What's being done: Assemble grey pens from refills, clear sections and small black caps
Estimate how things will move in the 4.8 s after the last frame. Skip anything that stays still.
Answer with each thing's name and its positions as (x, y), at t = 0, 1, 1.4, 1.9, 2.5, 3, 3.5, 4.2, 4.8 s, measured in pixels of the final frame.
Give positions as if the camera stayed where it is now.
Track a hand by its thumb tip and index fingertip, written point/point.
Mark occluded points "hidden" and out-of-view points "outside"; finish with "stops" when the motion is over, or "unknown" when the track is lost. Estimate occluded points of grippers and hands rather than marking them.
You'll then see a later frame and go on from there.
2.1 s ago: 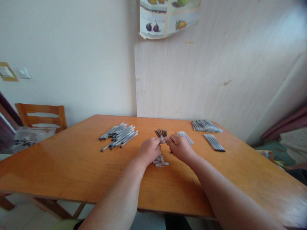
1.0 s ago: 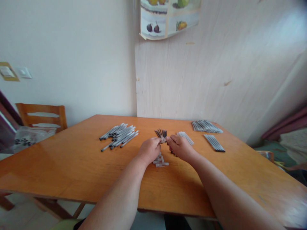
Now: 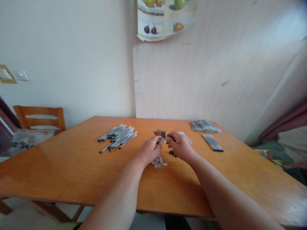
grey pen barrel with refill: (161, 141) (163, 141) (162, 140) (163, 140) (155, 132) (153, 131) (153, 131) (147, 133) (149, 133)
small black cap: hidden (171, 135) (171, 134) (170, 134) (158, 124) (156, 123) (155, 123) (142, 123) (140, 124)
clear pen cap: hidden hidden hidden hidden hidden (161, 156) (162, 156) (162, 148) (159, 145)
left hand: (160, 144)/(164, 141) (163, 143)/(164, 144) (163, 142)/(165, 145) (164, 143)/(165, 146) (155, 137)/(157, 136) (155, 135)/(155, 136) (155, 135)/(155, 136) (152, 132)/(150, 134) (152, 132)/(151, 134)
right hand: (167, 138)/(167, 141) (170, 133)/(171, 137) (173, 131)/(171, 133) (171, 132)/(172, 137) (163, 152)/(166, 154) (162, 159)/(164, 159) (164, 157)/(166, 158) (163, 148)/(163, 150) (160, 146)/(159, 149)

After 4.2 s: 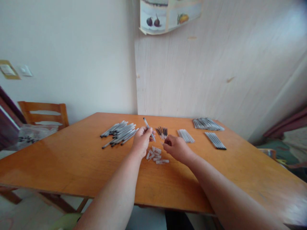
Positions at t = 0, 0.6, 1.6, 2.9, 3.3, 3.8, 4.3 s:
grey pen barrel with refill: (149, 129) (150, 130) (152, 132) (153, 129) (154, 130) (161, 134) (164, 137)
small black cap: (144, 119) (142, 120) (142, 123) (144, 118) (147, 118) (168, 129) hidden
clear pen cap: (164, 144) (161, 142) (161, 140) (159, 138) (159, 140) hidden hidden
left hand: (154, 128)/(152, 131) (154, 128)/(152, 131) (155, 130)/(153, 133) (157, 130)/(155, 129) (159, 131)/(156, 129) (163, 138)/(165, 134) (162, 139)/(164, 135)
right hand: (164, 144)/(165, 147) (162, 143)/(161, 145) (162, 142)/(159, 143) (161, 141)/(160, 143) (165, 139)/(163, 140) (172, 129)/(170, 127) (171, 141)/(171, 145)

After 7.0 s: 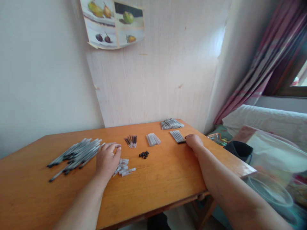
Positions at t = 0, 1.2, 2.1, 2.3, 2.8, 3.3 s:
translucent grey pen barrel: (157, 138) (157, 138) (157, 138) (158, 139) (159, 137) (151, 131)
left hand: (120, 148)/(121, 147) (111, 146)/(112, 145) (113, 146)/(115, 147) (114, 147)/(115, 147) (114, 147)/(116, 148) (114, 146)/(115, 144)
right hand: (187, 138)/(186, 140) (170, 134)/(169, 134) (163, 141)/(164, 143) (164, 141)/(165, 142) (164, 141)/(166, 142) (158, 136)/(159, 139)

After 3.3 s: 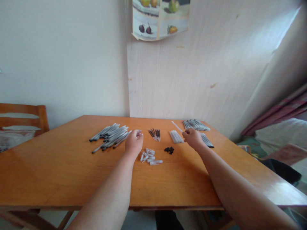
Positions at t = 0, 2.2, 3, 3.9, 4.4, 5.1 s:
translucent grey pen barrel: (178, 127) (146, 132) (145, 131) (146, 133) (147, 134) (151, 139)
black ink refill: hidden (162, 135) (152, 133) (164, 126) (164, 128) (158, 136)
left hand: (142, 134)/(142, 132) (146, 136)/(147, 135) (149, 132)/(150, 132) (150, 135)/(150, 134) (149, 137)/(150, 136) (158, 141)/(159, 139)
right hand: (184, 134)/(184, 137) (164, 139)/(165, 139) (154, 139)/(153, 141) (177, 123)/(176, 126) (176, 124)/(176, 127) (168, 130)/(169, 132)

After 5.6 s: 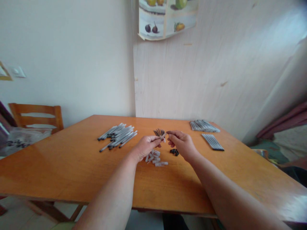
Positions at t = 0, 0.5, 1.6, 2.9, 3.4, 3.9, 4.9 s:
small black cap: hidden hidden (170, 142) (170, 136) (170, 134) (171, 137) (169, 137)
right hand: (170, 136)/(166, 134) (179, 143)/(178, 144) (171, 143)/(170, 143) (172, 136)/(171, 135) (172, 135)/(172, 137) (172, 135)/(172, 136) (170, 137)/(169, 136)

